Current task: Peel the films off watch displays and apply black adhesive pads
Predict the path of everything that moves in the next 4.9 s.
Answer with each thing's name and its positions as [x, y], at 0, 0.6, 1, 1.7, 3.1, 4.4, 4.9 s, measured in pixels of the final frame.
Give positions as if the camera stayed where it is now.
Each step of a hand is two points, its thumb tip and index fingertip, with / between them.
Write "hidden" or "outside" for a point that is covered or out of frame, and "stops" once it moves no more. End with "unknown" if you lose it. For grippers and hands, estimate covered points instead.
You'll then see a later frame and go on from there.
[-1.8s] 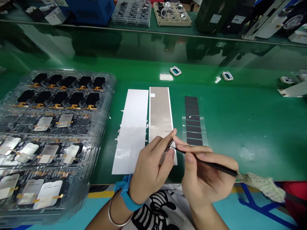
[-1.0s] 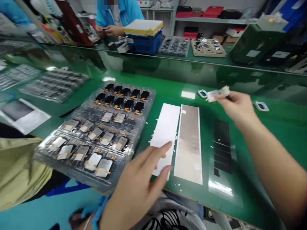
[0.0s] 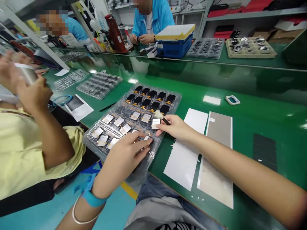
black tweezers with wrapped grip: [162, 118] [166, 119] [185, 141] [233, 196] [238, 151] [285, 210] [305, 214]
watch display with orange flex cable: [130, 98] [131, 97] [144, 96] [209, 164] [202, 160] [219, 207] [221, 203]
left hand: [147, 145]/[152, 141] [131, 98]/[130, 95] [143, 102]/[146, 91] [216, 163]/[217, 166] [205, 157]/[202, 159] [219, 208]/[230, 209] [218, 200]/[225, 205]
right hand: [156, 125]/[161, 127] [161, 123]/[164, 126] unknown

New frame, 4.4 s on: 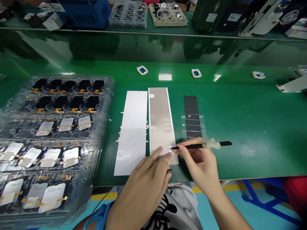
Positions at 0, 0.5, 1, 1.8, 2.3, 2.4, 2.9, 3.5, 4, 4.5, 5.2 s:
black tweezers with wrapped grip: [201, 146] [209, 143] [213, 162] [223, 158] [233, 152] [232, 150] [235, 150] [253, 180] [240, 171] [237, 168] [234, 174]
watch display with orange flex cable: [168, 171] [168, 167] [159, 150] [155, 150] [185, 157] [184, 156] [180, 157] [172, 151] [172, 147] stops
left hand: [167, 173]/[174, 167] [165, 167]/[170, 168] [155, 143]/[158, 144] [159, 143]/[153, 145] [190, 159]/[191, 161] [190, 158]/[191, 160] [187, 157]/[187, 159] [177, 153]/[185, 133] [175, 152]/[182, 130] stops
right hand: [180, 146]/[179, 149] [193, 142]/[194, 144] [185, 152]/[191, 155] [200, 147]/[205, 150] [207, 148]/[208, 149] [205, 147]/[206, 148] [210, 144]/[214, 147] [203, 160]/[219, 167] [196, 155]/[209, 159] [195, 154]/[208, 156] [191, 158]/[203, 160]

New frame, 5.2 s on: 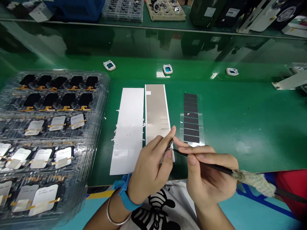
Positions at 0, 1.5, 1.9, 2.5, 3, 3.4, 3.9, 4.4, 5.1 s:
black tweezers with wrapped grip: [230, 172] hidden [192, 143] [152, 158] [151, 153] [137, 113] [154, 120] [159, 125] [196, 125]
watch display with orange flex cable: [169, 144] [16, 125] stops
watch display with orange flex cable: [32, 100] [16, 98] [65, 158] [132, 142] [131, 143] [137, 148] [129, 148] [130, 145] [136, 144]
left hand: [171, 150]/[178, 126] [34, 98]/[33, 89] [88, 148]/[96, 143] [140, 138]/[144, 136] [140, 140]/[143, 140] [142, 146]/[146, 147] [135, 144]/[135, 145] [137, 143]/[138, 144] [140, 140]/[139, 141]

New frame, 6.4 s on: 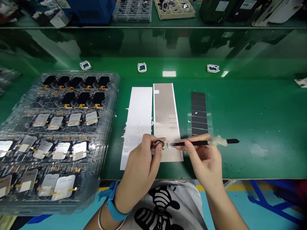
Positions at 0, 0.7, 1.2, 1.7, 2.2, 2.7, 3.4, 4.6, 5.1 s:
black tweezers with wrapped grip: [204, 143] [216, 150] [208, 152] [208, 152] [247, 156] [243, 146] [237, 144] [294, 180] [237, 174]
watch display with orange flex cable: [157, 144] [157, 146] [159, 145] [159, 145] [158, 146] [172, 147] [188, 155] [180, 147] [169, 144]
left hand: [160, 145]/[161, 145] [158, 138]/[157, 139] [158, 140]/[161, 140] [157, 140]/[162, 140] [162, 140]/[158, 143] [174, 144]/[175, 147] [193, 157]/[194, 157] [184, 150]/[190, 139] [173, 146]/[181, 125]
right hand: [185, 140]/[185, 143] [197, 143]/[204, 145] [185, 145]/[194, 148] [185, 145]/[194, 148] [220, 144]/[231, 148] [213, 143]/[217, 144] [210, 141]/[212, 142] [231, 158]/[253, 163] [193, 154]/[207, 160]

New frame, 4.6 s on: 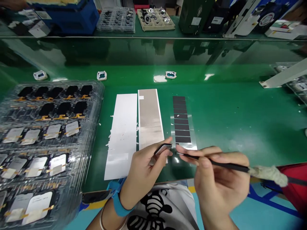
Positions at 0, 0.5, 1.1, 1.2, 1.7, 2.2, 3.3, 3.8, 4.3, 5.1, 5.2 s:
black tweezers with wrapped grip: [242, 169] [200, 169] [196, 166] [195, 165] [196, 168] [200, 161] hidden hidden [193, 143] [143, 176] [144, 167]
watch display with orange flex cable: [162, 150] [153, 148] [151, 146] [151, 146] [152, 145] [153, 146] [54, 160] outside outside outside outside
watch display with orange flex cable: [47, 110] [47, 110] [47, 110] [47, 110] [47, 110] [47, 110] [47, 110] [47, 110] [50, 106] [124, 145] [126, 144]
left hand: [166, 152]/[172, 141] [155, 149]/[161, 129] [152, 150]/[157, 127] [152, 149]/[157, 126] [152, 149]/[157, 125] [154, 149]/[158, 126] [39, 165]/[55, 149] outside [49, 109]/[50, 102] [129, 142]/[130, 142] [131, 141]/[135, 143]
right hand: [201, 155]/[215, 157] [169, 155]/[177, 159] [165, 153]/[173, 154] [164, 154]/[172, 155] [164, 155]/[171, 156] [170, 153]/[175, 154] unknown

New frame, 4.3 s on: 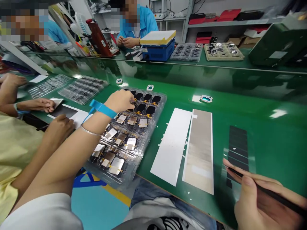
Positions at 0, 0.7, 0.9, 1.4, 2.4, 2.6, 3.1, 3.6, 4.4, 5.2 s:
black tweezers with wrapped grip: [269, 192] [199, 192] [197, 183] [197, 183] [217, 149] [217, 147] [217, 158] [212, 153] [227, 177] [261, 194]
watch display with orange flex cable: [134, 103] [181, 153] [180, 153] [179, 155] [182, 157] [182, 157] [182, 157] [182, 156] [189, 160] [193, 165]
left hand: [133, 105]/[134, 101] [185, 153]/[186, 153] [186, 152]/[188, 156] [187, 154]/[187, 157] [185, 156]/[183, 158] [184, 155]/[182, 157] [186, 156]/[182, 155] [185, 154]/[184, 155] [192, 161]/[192, 162] [195, 159]/[193, 162]
right hand: [234, 172]/[249, 182] [194, 157]/[192, 157] [193, 155]/[191, 153] [195, 154]/[189, 154] [190, 159]/[189, 161] [190, 157]/[188, 160] [189, 153]/[187, 157] [197, 151]/[192, 156] [203, 169]/[201, 171] [229, 176]/[239, 181]

